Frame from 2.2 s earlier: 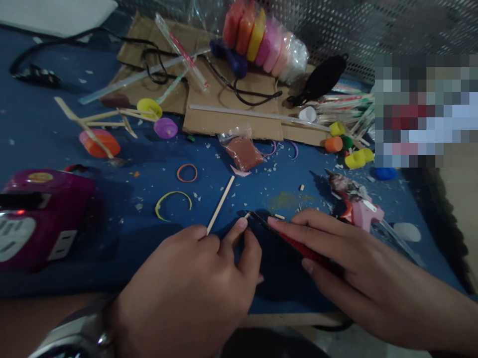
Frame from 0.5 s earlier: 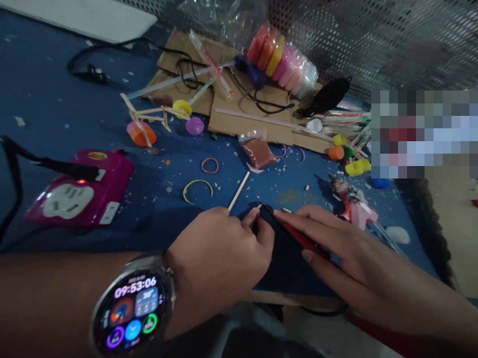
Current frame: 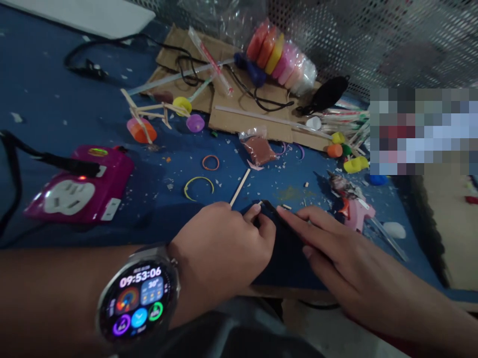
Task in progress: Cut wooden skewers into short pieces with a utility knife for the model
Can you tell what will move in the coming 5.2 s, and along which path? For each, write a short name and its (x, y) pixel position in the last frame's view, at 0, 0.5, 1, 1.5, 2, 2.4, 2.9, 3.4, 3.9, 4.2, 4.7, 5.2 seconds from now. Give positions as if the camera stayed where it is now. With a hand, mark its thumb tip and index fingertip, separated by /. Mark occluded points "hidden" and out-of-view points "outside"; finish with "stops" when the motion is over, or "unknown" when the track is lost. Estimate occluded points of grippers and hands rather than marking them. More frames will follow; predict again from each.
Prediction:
left hand: (254, 238)/(260, 220) (251, 239)/(259, 220) (250, 238)/(261, 216) (260, 239)/(260, 214) (261, 239)/(260, 214) (259, 236)/(257, 216) (248, 233)/(258, 215) (250, 237)/(257, 218) (257, 234)/(256, 214) (254, 235)/(253, 221) (239, 228)/(250, 219) (257, 199)/(240, 213)

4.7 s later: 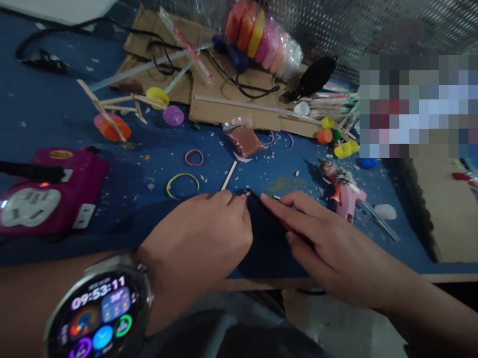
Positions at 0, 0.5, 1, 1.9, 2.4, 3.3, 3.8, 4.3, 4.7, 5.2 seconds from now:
red utility knife: (281, 218) (280, 216) (273, 212) (262, 213) (262, 212) (264, 217) (266, 217) (263, 215) (260, 214) (258, 217)
left hand: (229, 225)/(241, 214) (245, 194)/(229, 209) (241, 195)/(230, 201) (255, 229)/(238, 180) (252, 228)/(238, 179) (255, 229)/(239, 181) (256, 230)/(239, 182) (254, 231)/(239, 180) (252, 230)/(239, 181) (247, 231)/(241, 182)
right hand: (291, 230)/(259, 198) (289, 231)/(256, 196) (285, 227)/(257, 190) (274, 227)/(254, 186) (273, 227)/(255, 185) (274, 232)/(257, 190) (277, 232)/(259, 192) (274, 230)/(257, 189) (273, 231)/(257, 189) (270, 234)/(257, 191)

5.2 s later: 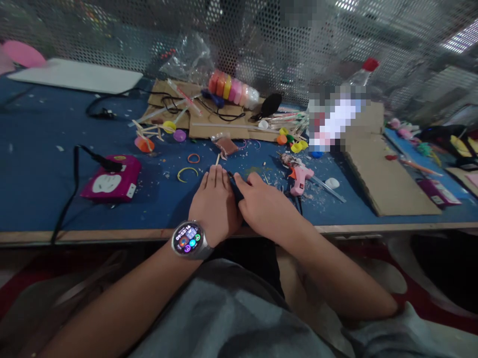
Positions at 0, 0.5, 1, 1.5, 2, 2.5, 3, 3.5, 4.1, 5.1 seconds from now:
red utility knife: (238, 190) (236, 189) (241, 190) (239, 193) (239, 192) (244, 196) (250, 193) (242, 196) (241, 197) (246, 201)
right hand: (245, 198)/(236, 175) (242, 194)/(234, 172) (250, 197)/(237, 175) (246, 199)/(236, 176) (245, 196)/(235, 174) (253, 204)/(242, 181) (257, 202)/(245, 178) (250, 203)/(239, 180) (246, 202)/(239, 179) (255, 209)/(244, 185)

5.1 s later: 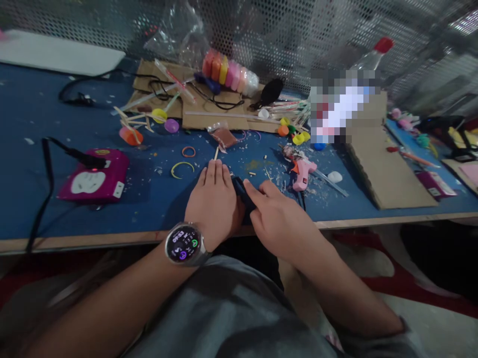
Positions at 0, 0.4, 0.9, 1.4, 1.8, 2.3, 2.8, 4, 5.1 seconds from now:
red utility knife: (247, 198) (246, 192) (240, 191) (272, 162) (256, 139) (258, 145) (267, 151) (257, 161) (261, 155)
short wooden skewer piece: hidden hidden hidden (229, 177) (230, 173) (232, 169) (233, 164) (225, 153) (231, 154)
left hand: (235, 196)/(224, 166) (232, 196)/(225, 167) (231, 197)/(226, 167) (228, 183)/(227, 167) (226, 175)/(222, 182) (221, 181)/(226, 187) (231, 158)/(233, 173) (223, 148)/(227, 162) (232, 153)/(227, 158)
right hand: (258, 206)/(245, 180) (252, 200)/(241, 176) (246, 198)/(237, 174) (280, 171)/(264, 146) (267, 147)/(247, 124) (267, 154)/(248, 130) (268, 155)/(253, 143) (262, 167)/(245, 155) (262, 163)/(247, 146)

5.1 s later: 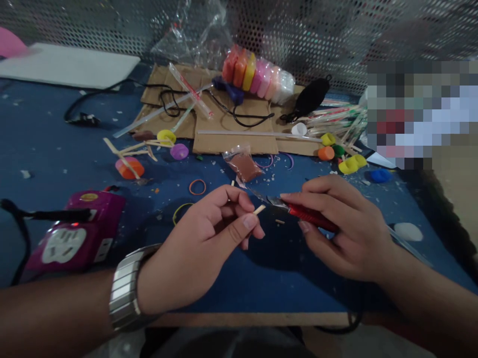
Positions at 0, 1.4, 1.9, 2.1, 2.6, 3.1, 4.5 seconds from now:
red utility knife: (305, 214) (309, 244) (314, 235) (314, 233) (300, 236) stops
short wooden skewer piece: (258, 211) (272, 247) (266, 223) (259, 218) (259, 215) (260, 216) (258, 219)
left hand: (259, 210)/(250, 215) (283, 254)/(273, 246) (272, 227)/(267, 235) (269, 221)/(255, 231) (267, 222)/(265, 226) (266, 224)/(270, 218) (268, 229)/(258, 228)
right hand: (303, 221)/(283, 200) (288, 248)/(285, 249) (300, 267)/(276, 227) (331, 264)/(279, 225) (297, 258)/(273, 225) (299, 252)/(277, 223) (298, 252)/(276, 223)

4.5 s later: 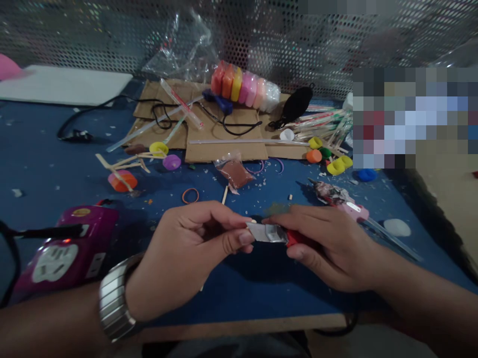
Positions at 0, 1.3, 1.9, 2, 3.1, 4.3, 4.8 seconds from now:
red utility knife: (290, 237) (292, 222) (287, 229) (287, 229) (289, 223) (309, 222) (301, 244)
short wooden skewer piece: (247, 225) (243, 209) (245, 216) (245, 216) (242, 209) (273, 224) (268, 248)
left hand: (258, 234)/(247, 234) (256, 211)/(243, 216) (254, 219)/(250, 223) (254, 220)/(250, 223) (249, 211)/(242, 214) (223, 220)/(241, 218) (263, 251)/(260, 250)
right hand: (287, 255)/(267, 228) (283, 238)/(273, 213) (280, 246)/(266, 223) (280, 246)/(266, 223) (280, 235)/(271, 214) (279, 223)/(282, 224) (273, 249)/(276, 249)

